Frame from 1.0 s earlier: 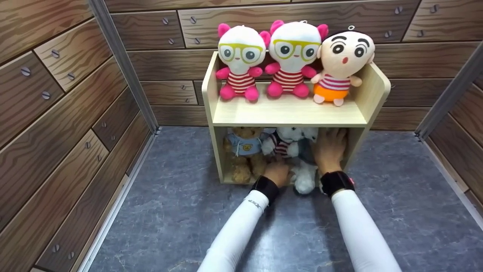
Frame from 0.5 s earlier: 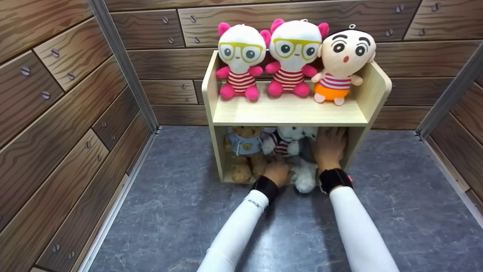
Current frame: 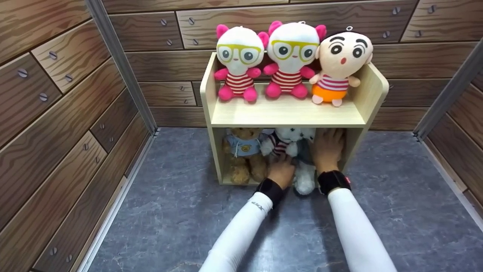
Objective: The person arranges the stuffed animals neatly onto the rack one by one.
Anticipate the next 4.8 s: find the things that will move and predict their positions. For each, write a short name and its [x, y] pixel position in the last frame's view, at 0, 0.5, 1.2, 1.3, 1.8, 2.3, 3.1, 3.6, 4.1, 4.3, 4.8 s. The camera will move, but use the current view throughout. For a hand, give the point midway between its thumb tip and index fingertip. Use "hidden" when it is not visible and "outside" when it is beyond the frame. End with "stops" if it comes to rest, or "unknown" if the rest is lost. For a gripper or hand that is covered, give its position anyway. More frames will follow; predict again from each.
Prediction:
left hand: [297, 173] [311, 179] [312, 181] [312, 181] [311, 178] stops
right hand: [319, 133] [318, 134] [318, 137] [318, 136] [321, 134] [321, 140] [315, 163] [318, 159] [319, 164] [323, 169] [323, 169]

